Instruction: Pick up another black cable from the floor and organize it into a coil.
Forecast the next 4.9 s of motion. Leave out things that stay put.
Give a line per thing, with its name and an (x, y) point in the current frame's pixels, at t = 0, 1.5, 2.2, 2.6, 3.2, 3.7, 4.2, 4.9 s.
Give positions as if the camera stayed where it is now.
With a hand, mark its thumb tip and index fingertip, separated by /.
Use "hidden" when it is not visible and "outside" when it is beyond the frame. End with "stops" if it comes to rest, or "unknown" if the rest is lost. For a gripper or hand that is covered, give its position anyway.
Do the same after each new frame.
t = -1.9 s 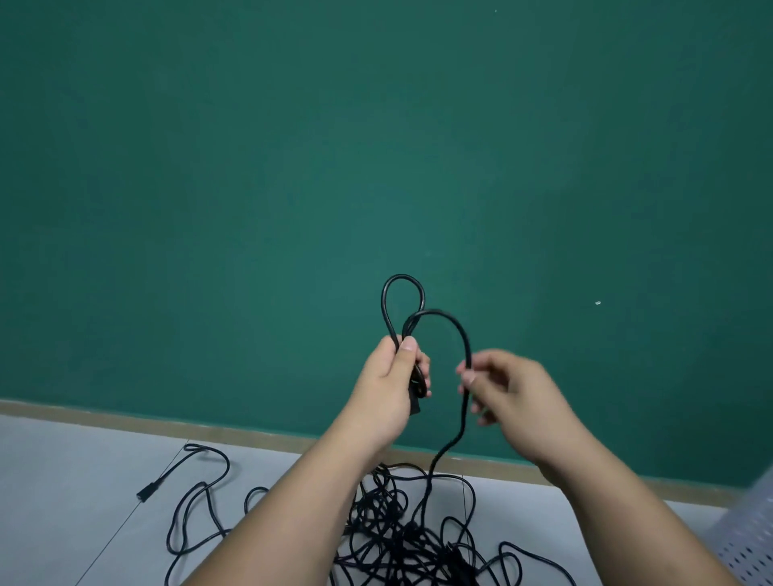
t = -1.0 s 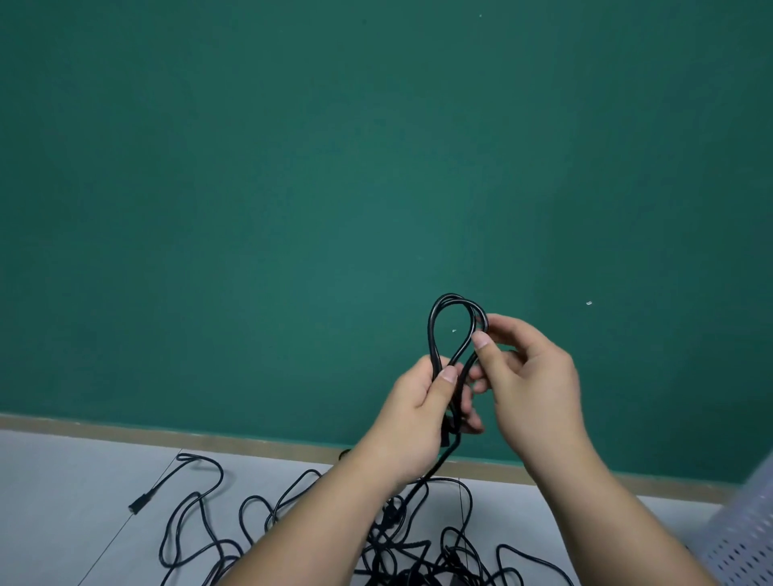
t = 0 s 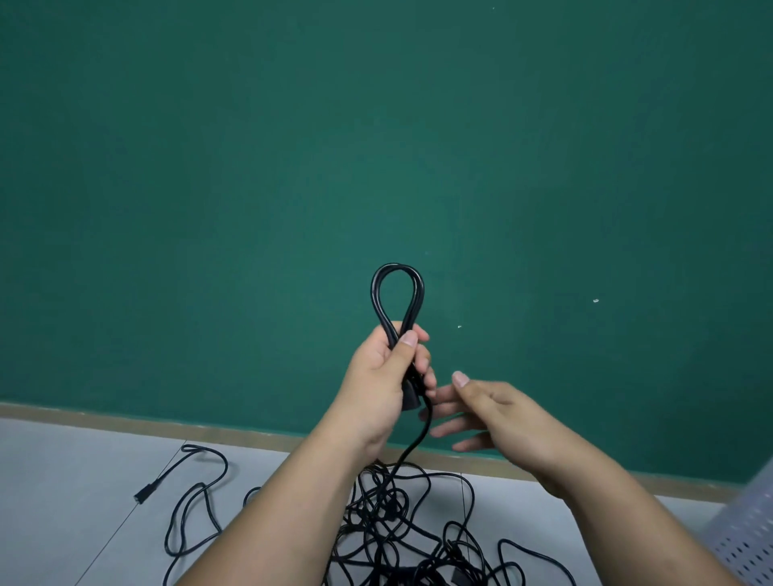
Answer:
black power cable: (400, 324) (455, 346) (441, 339) (448, 337) (473, 365) (476, 386) (480, 375) (484, 389)
left hand: (411, 336)/(423, 341) (456, 360)/(469, 381) (437, 362)/(451, 356) (451, 351)/(459, 346) (474, 356)/(480, 374) (478, 402)/(489, 417) (490, 396)/(480, 416) (477, 407)/(485, 427)
right hand: (459, 375)/(430, 400) (471, 348)/(484, 341) (485, 317)/(471, 325) (509, 322)/(505, 332) (506, 331)/(502, 319) (505, 339)/(488, 327) (467, 342)/(489, 352) (472, 362)/(478, 351)

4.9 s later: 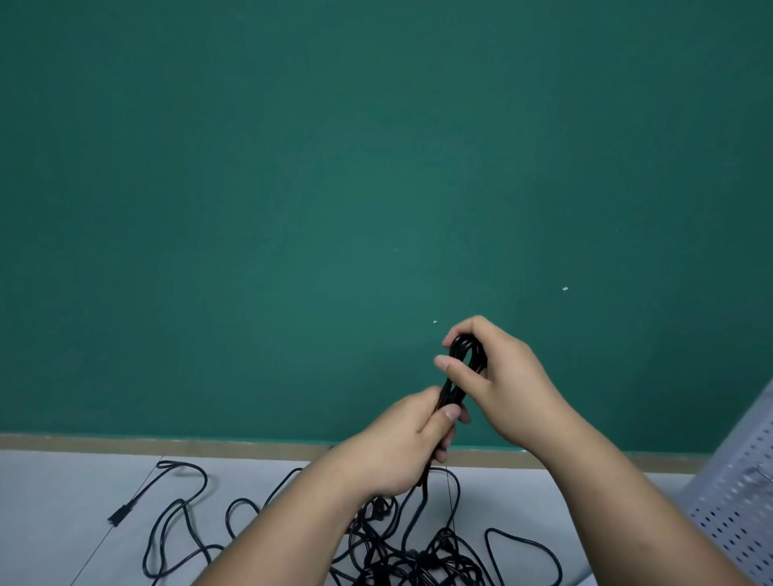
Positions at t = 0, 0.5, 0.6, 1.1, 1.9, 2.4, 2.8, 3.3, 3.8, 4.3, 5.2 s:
black power cable: (455, 384) (356, 324) (314, 310) (360, 306) (433, 367) (402, 336) (425, 355) (439, 397) (451, 399) (449, 395) (401, 354)
left hand: (450, 403)/(459, 422) (364, 328)/(378, 340) (326, 310)/(340, 318) (364, 320)/(372, 339) (430, 378)/(444, 401) (408, 352)/(419, 370) (435, 368)/(451, 372) (449, 409)/(448, 426) (467, 418)/(459, 419) (455, 413)/(447, 427) (412, 365)/(412, 383)
right hand: (442, 357)/(448, 346) (423, 379)/(396, 424) (405, 407)/(398, 442) (421, 318)/(411, 325) (441, 339)/(459, 329) (455, 311)/(448, 309) (453, 328)/(447, 351) (431, 347)/(442, 355) (449, 332)/(456, 360) (451, 336)/(453, 364) (454, 349)/(431, 351)

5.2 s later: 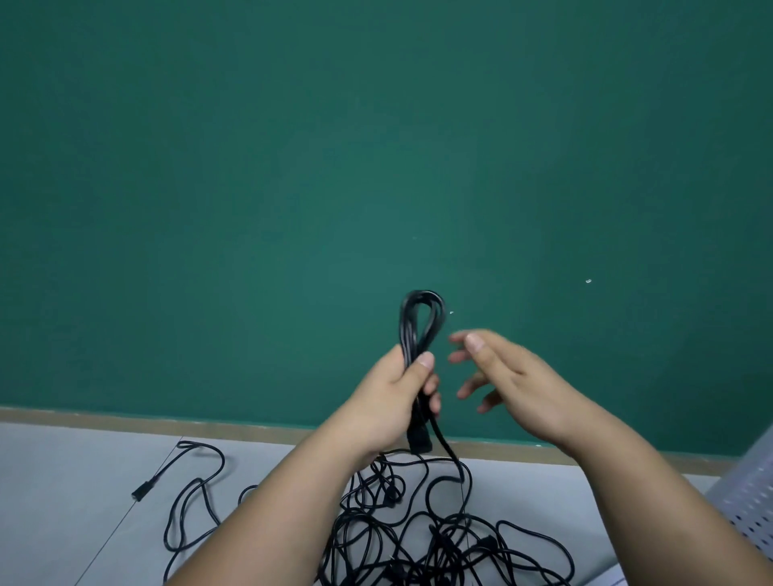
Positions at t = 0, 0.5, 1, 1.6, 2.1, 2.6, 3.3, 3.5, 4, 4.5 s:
black power cable: (418, 344) (324, 308) (436, 353) (418, 336) (446, 353) (454, 373) (458, 382) (436, 367) (361, 326) (444, 395)
left hand: (429, 356)/(428, 374) (339, 312)/(345, 329) (429, 327)/(447, 373) (423, 346)/(430, 368) (449, 362)/(457, 372) (462, 386)/(468, 396) (471, 396)/(468, 413) (453, 371)/(452, 391) (368, 330)/(375, 345) (455, 359)/(461, 423)
right hand: (473, 340)/(449, 342) (440, 418)/(442, 430) (451, 340)/(471, 329) (465, 343)/(461, 351) (475, 316)/(480, 332) (478, 327)/(465, 301) (467, 323)/(468, 345) (457, 333)/(447, 316) (451, 370)/(441, 372) (465, 364)/(456, 351)

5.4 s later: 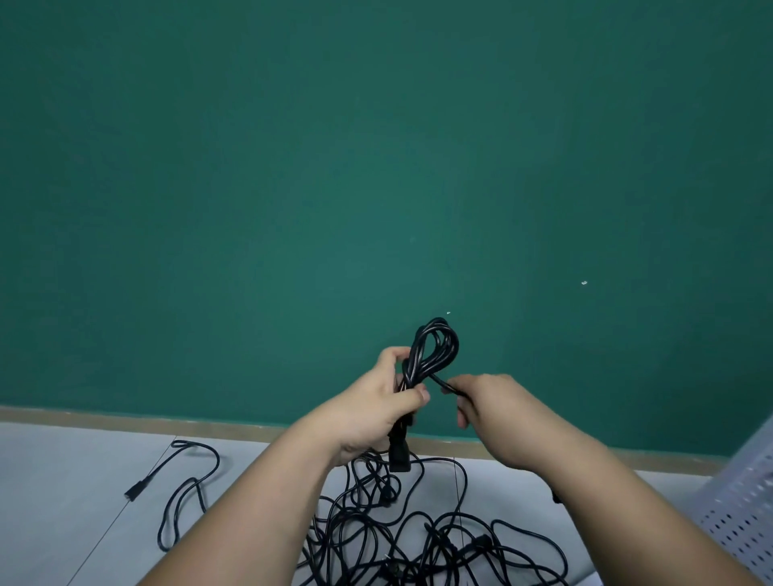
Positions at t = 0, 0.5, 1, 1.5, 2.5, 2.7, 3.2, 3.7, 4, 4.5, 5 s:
black power cable: (420, 366) (437, 364) (489, 374) (412, 335) (418, 315) (427, 315) (439, 316) (463, 331) (447, 337) (443, 333) (428, 331)
left hand: (432, 392)/(426, 363) (427, 403)/(423, 391) (478, 396)/(475, 380) (416, 338)/(414, 341) (417, 328)/(415, 310) (424, 329)/(422, 311) (433, 336)/(426, 310) (448, 341)/(452, 315) (433, 333)/(442, 314) (422, 337)/(441, 319) (426, 334)/(435, 343)
right hand: (471, 401)/(456, 410) (423, 389)/(446, 392) (502, 372)/(497, 378) (453, 368)/(441, 363) (439, 335)/(440, 331) (450, 327)/(455, 318) (449, 328)/(447, 321) (470, 319)/(497, 300) (465, 321)/(463, 308) (436, 336)/(441, 359) (439, 362)/(432, 356)

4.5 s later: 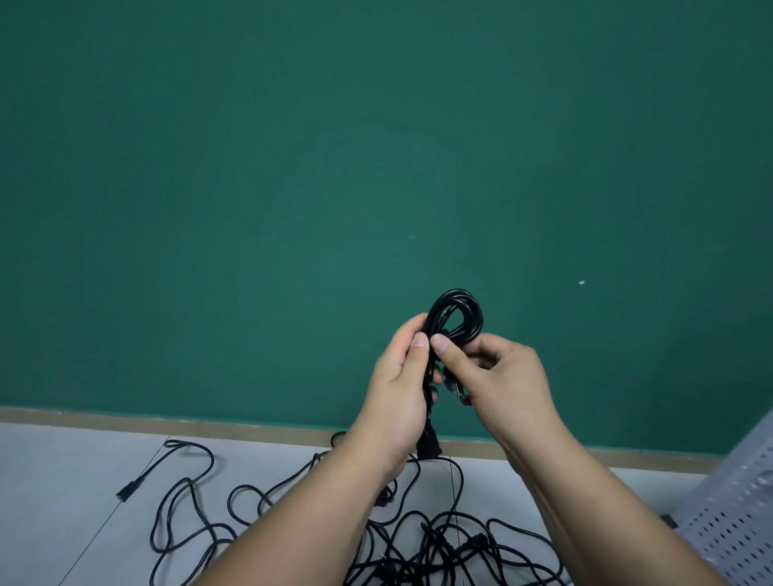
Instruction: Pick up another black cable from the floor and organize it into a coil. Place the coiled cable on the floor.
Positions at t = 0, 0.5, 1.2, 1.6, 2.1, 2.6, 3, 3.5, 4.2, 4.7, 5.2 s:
black power cable: (443, 332) (427, 330) (418, 334) (479, 361) (520, 411) (583, 520) outside outside outside outside outside
left hand: (422, 336)/(442, 318) (426, 333)/(436, 342) (427, 331)/(431, 342) (483, 365)/(475, 383) (534, 426)/(516, 405) (585, 525)/(556, 494) (595, 566)/outside outside outside outside outside
right hand: (437, 335)/(442, 358) (439, 362)/(432, 356) (430, 369)/(423, 352) (499, 321)/(491, 349) (503, 359)/(506, 365) (560, 444)/(583, 464) (648, 584)/outside outside outside outside outside

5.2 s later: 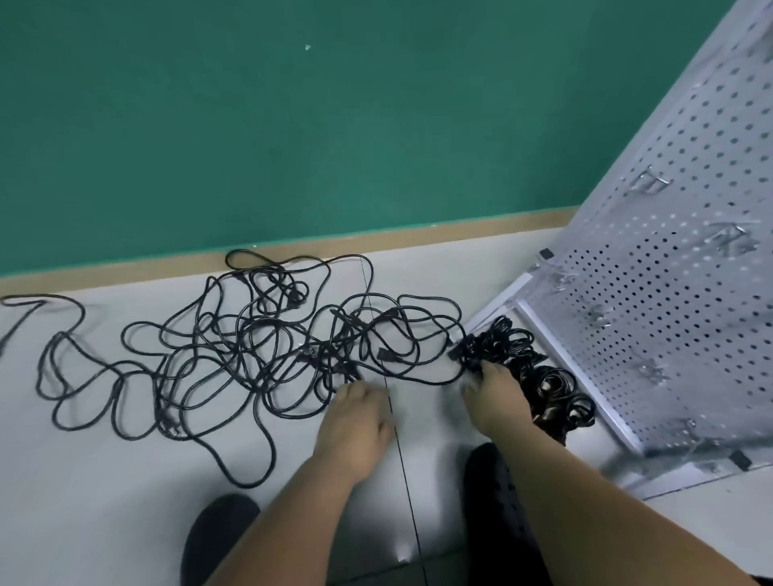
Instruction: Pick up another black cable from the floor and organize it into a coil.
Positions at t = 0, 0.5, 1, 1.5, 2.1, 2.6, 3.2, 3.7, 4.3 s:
black power cable: (405, 338) (405, 338) (308, 220) outside (198, 57) outside (258, 3) outside outside
left hand: (385, 411)/(385, 381) (322, 380)/(310, 351) (290, 292)/(259, 260) (92, 83)/(120, 93) (147, 147)/(160, 166) outside (134, 48)/outside (145, 27)/(192, 30) (167, 6)/outside
right hand: (465, 380)/(482, 365) (426, 339)/(441, 305) (317, 225)/(312, 246) outside/(179, 15) (228, 57)/(248, 96) (249, 19)/(258, 23) outside outside outside

